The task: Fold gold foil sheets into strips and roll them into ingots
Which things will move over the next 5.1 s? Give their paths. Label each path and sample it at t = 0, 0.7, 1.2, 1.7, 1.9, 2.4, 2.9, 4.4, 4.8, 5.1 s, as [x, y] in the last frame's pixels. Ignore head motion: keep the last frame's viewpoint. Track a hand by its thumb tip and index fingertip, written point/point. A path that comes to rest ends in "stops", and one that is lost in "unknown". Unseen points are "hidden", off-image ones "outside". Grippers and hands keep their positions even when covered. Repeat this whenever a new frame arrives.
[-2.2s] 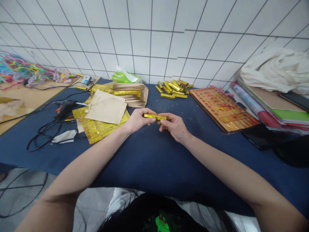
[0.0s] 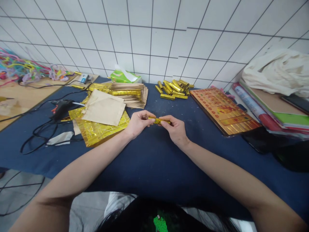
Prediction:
left hand: [157, 121]/[155, 118] [155, 117]/[154, 117] [153, 116]/[153, 112] [154, 118]/[153, 114] [155, 117]/[154, 115] [154, 115]/[153, 116] [151, 113]/[149, 117] [155, 118]/[153, 125] [174, 151]/[166, 150] [173, 147]/[166, 147]

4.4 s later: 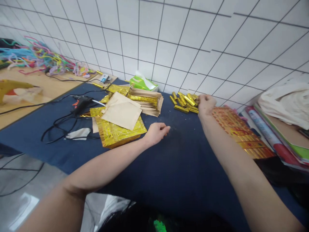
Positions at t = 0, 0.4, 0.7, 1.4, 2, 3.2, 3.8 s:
gold foil sheet with brown paper backing: hidden hidden [146, 97] [143, 102] [157, 80] [178, 141] [176, 142]
left hand: [170, 129]/[167, 135] [188, 167]/[179, 164] [187, 163]/[179, 161] [185, 158]/[179, 157] [183, 155]/[178, 154] [168, 145]/[168, 146] [168, 142]/[168, 139]

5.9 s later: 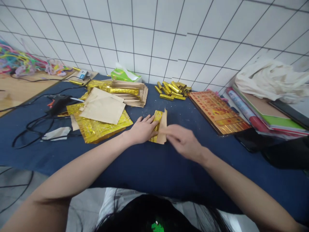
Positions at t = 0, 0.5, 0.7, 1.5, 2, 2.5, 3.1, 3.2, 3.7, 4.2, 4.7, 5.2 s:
left hand: [155, 131]/[158, 123] [152, 131]/[154, 130] [152, 131]/[153, 132] [151, 135]/[156, 133] [162, 143]/[157, 136] [158, 152]/[159, 133] [157, 167]/[158, 136] [158, 171]/[159, 137] [158, 175]/[162, 141] [156, 176]/[162, 143] [158, 154]/[155, 132] [159, 161]/[155, 133]
right hand: [167, 137]/[159, 134] [164, 129]/[157, 124] [166, 131]/[160, 123] [162, 136]/[161, 129] [161, 135]/[160, 126] [161, 135]/[161, 124] [160, 136]/[160, 122] [160, 135]/[158, 121] [159, 136]/[156, 119] [159, 136]/[156, 119] [161, 131]/[160, 126] [157, 140]/[157, 121]

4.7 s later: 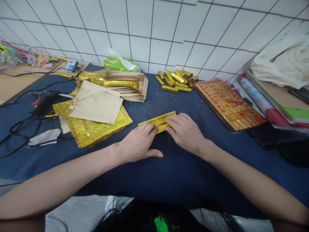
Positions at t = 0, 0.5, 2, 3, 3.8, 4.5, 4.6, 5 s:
gold foil sheet with brown paper backing: [159, 123] [159, 125] [154, 125] [155, 120] [154, 115] [154, 118] [153, 118] [156, 120]
left hand: [163, 156]/[158, 130] [164, 163]/[158, 132] [159, 160]/[153, 139] [152, 131]/[148, 124] [150, 126]/[150, 119] [145, 129]/[147, 130] [145, 128]/[146, 129] [146, 126]/[146, 128]
right hand: [165, 130]/[164, 123] [161, 139]/[160, 117] [168, 119]/[163, 111] [163, 124]/[161, 120] [165, 123]/[166, 123] [164, 128]/[163, 131] [164, 126]/[163, 128] [164, 123]/[167, 127]

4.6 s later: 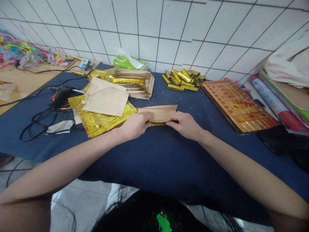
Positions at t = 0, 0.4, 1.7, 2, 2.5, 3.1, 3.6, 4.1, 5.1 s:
gold foil sheet with brown paper backing: [158, 115] [160, 117] [163, 109] [163, 109] [163, 109] [162, 110] [160, 109] [160, 109] [163, 116]
left hand: [149, 124]/[150, 125] [151, 123]/[150, 124] [167, 138]/[169, 121] [170, 140]/[171, 120] [159, 132]/[156, 112] [172, 142]/[166, 118] [163, 143]/[161, 118] [163, 142]/[160, 118] [161, 122]/[156, 108]
right hand: [168, 123]/[167, 126] [168, 121]/[171, 125] [156, 127]/[155, 115] [156, 131]/[157, 113] unknown

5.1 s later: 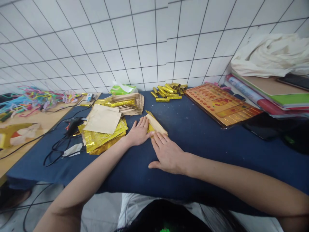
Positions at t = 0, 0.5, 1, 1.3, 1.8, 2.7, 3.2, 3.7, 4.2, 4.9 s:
gold foil sheet with brown paper backing: [154, 126] [154, 128] [154, 128] [153, 128] [153, 128] [152, 130] [152, 130] [148, 130] stops
left hand: [154, 131]/[149, 120] [152, 131]/[150, 120] [153, 132]/[151, 120] [154, 132]/[152, 118] [153, 131]/[154, 120] [153, 129]/[156, 122] [158, 136]/[156, 122] [151, 168]/[152, 139] [151, 171]/[152, 142] [142, 149]/[144, 139]
right hand: [147, 167]/[152, 139] [148, 160]/[149, 153] [156, 136]/[153, 127] [156, 138]/[152, 127] [154, 140]/[152, 129] [150, 153]/[151, 140] [153, 141]/[152, 123] [155, 137]/[155, 123] [142, 156]/[138, 136] [149, 132]/[153, 118]

